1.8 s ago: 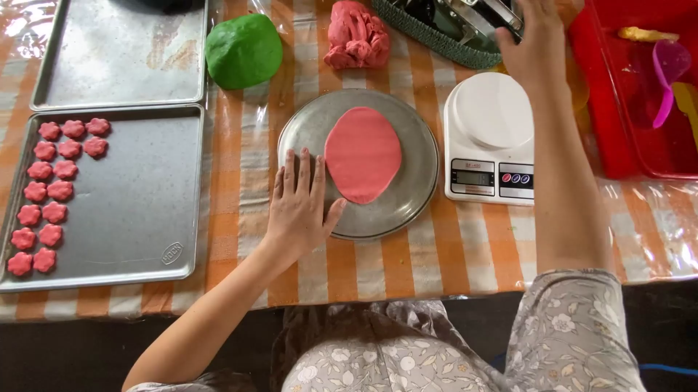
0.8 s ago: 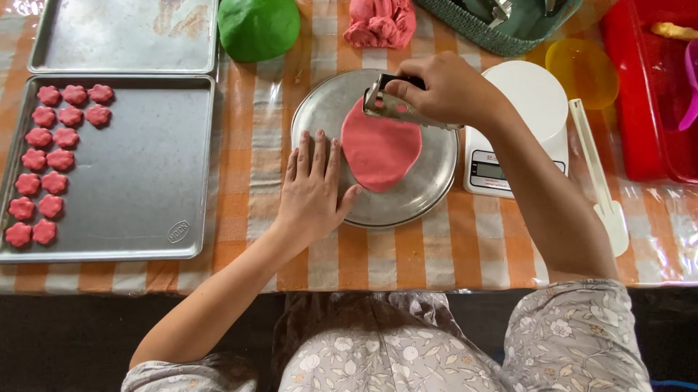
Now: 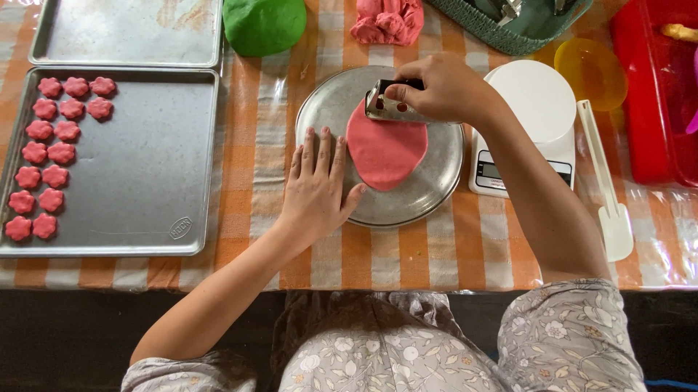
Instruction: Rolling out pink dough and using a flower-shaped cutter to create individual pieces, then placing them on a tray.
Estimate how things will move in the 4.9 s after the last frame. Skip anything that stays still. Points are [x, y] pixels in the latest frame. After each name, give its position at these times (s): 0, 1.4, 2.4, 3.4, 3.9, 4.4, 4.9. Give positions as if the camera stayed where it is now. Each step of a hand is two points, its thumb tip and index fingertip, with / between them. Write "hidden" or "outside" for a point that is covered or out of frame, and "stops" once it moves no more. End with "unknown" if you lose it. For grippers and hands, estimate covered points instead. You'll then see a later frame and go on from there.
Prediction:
metal flower cutter with black handle: [401, 103] [398, 105] [399, 105] [389, 120] [385, 128] stops
left hand: [365, 186]/[340, 138] [377, 84]/[376, 88] [337, 119]/[347, 95] [343, 114]/[347, 99] [340, 116]/[347, 99] [333, 117]/[347, 99] [384, 70]/[407, 55]
right hand: [387, 92]/[399, 107] [407, 95]/[407, 104] [402, 94]/[393, 103] [397, 111]/[393, 118] [387, 119]/[381, 125] [384, 120]/[385, 129] [392, 122]/[405, 133]

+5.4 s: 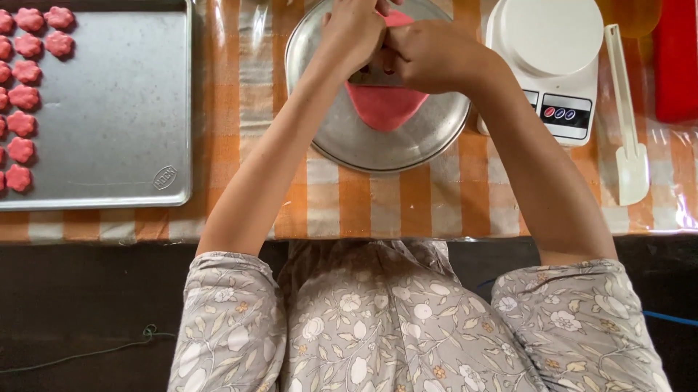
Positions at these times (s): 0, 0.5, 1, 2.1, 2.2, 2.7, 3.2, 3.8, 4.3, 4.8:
metal flower cutter with black handle: [382, 70] [395, 66] [385, 67] [388, 98] [388, 100] [385, 100] [385, 102] [386, 104] [408, 40] outside
left hand: [358, 32]/[393, 9] [321, 35]/[341, 11] [332, 53]/[346, 29] [324, 56]/[345, 29] [323, 56]/[345, 28] outside [457, 46]/[458, 81] [334, 35]/[340, 14] [319, 54]/[327, 17] [325, 64]/[329, 23]
right hand: [386, 58]/[396, 64] [374, 33]/[380, 63] [366, 50]/[367, 66] [385, 88]/[407, 99] [382, 89]/[407, 101] [384, 91]/[402, 103] [399, 96]/[381, 88] [375, 101]/[406, 105] [423, 41]/[440, 47] unknown

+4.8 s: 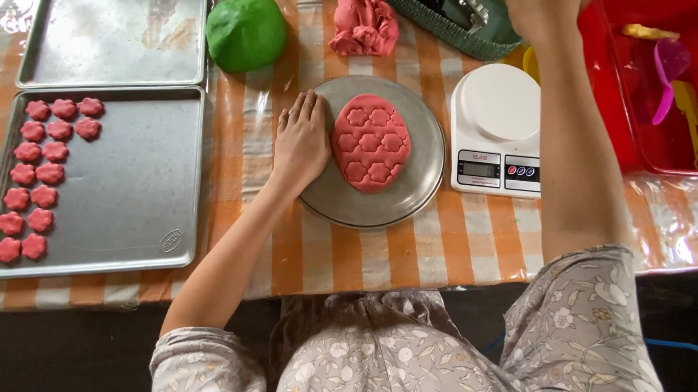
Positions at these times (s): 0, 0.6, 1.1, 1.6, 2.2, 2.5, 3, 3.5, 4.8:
metal flower cutter with black handle: [444, 65] [499, 12] stops
left hand: [319, 133]/[321, 101] [318, 129]/[319, 97] [319, 127]/[321, 98] [346, 104]/[350, 86] [361, 96]/[365, 93] [356, 80]/[363, 85] [332, 65]/[335, 76] [310, 75]/[318, 74] [300, 124]/[313, 113]

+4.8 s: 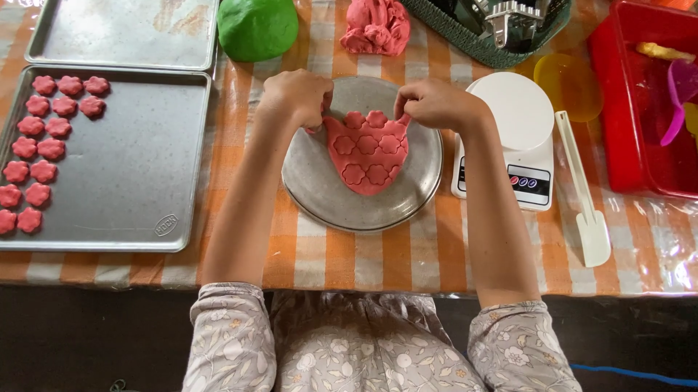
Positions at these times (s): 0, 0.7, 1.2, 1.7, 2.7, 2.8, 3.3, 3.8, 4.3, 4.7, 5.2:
pink dough flower piece: [353, 120] [355, 121] [357, 120] [358, 119] [357, 120] [356, 121] [354, 113] [362, 76] [368, 69] stops
left hand: [306, 121]/[319, 111] [333, 105]/[360, 105] [350, 111]/[358, 106] [351, 112]/[359, 106] [355, 116]/[363, 108] [353, 114]/[361, 109] [344, 102]/[369, 109] [362, 88]/[379, 68] [378, 69]/[378, 50] [380, 74]/[385, 54] [377, 65]/[383, 58]
right hand: [420, 109]/[397, 123] [415, 112]/[411, 125] [413, 109]/[417, 126] [416, 107]/[414, 126] [418, 107]/[413, 127] [418, 107]/[413, 126] [419, 107]/[411, 126] [390, 92]/[383, 92] [379, 73]/[380, 66] [377, 70]/[381, 67] [411, 53]/[404, 56]

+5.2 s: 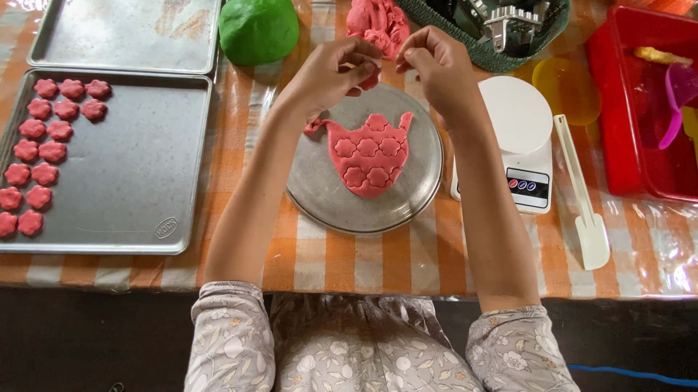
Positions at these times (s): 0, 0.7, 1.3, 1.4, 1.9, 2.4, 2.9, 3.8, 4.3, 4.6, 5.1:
pink dough flower piece: [369, 76] [363, 69] [317, 24] [266, 49] [84, 137] [84, 129] [83, 128] [90, 131] stops
left hand: [376, 68]/[382, 61] [375, 60]/[376, 44] [323, 32]/[324, 15] [267, 18]/[255, 12] [77, 130]/[84, 115] [72, 123]/[78, 110] [51, 134]/[81, 124] [373, 118]/[384, 124] [376, 118]/[393, 120] [373, 116]/[394, 117] [375, 119]/[388, 118]
right hand: [410, 56]/[403, 59] [401, 68]/[393, 66] [419, 71]/[401, 58] [426, 69]/[406, 57] [438, 64]/[419, 57] [435, 68]/[415, 65] [427, 70]/[409, 70] [420, 118]/[405, 122] [427, 116]/[410, 118] [427, 117]/[413, 118] [415, 120]/[400, 127]

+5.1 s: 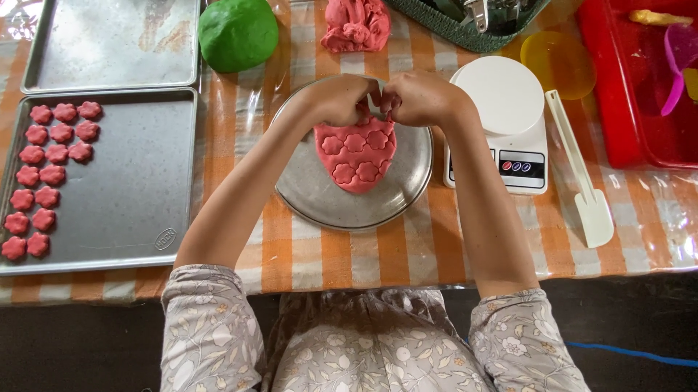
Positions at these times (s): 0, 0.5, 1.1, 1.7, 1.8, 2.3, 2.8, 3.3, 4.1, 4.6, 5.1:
pink dough flower piece: [363, 113] [359, 105] [357, 90] [320, 89] [318, 86] [333, 74] [337, 68] [316, 75] [79, 166] [78, 172] [78, 172]
left hand: [360, 114]/[373, 111] [359, 105]/[379, 98] [356, 83]/[367, 71] [324, 92]/[331, 79] [323, 85]/[326, 76] [334, 70]/[334, 54] [333, 64]/[336, 41] [309, 72]/[316, 54] [69, 162]/[69, 153] [51, 165]/[49, 156] [65, 179]/[78, 163]
right hand: [400, 110]/[386, 119] [397, 109]/[380, 120] [368, 114]/[357, 115] [350, 86]/[341, 78] [344, 84]/[331, 69] [356, 73]/[331, 54] [374, 71]/[338, 41] [379, 62]/[350, 25] [377, 75]/[342, 59] [368, 82]/[341, 70] [370, 84]/[343, 73]

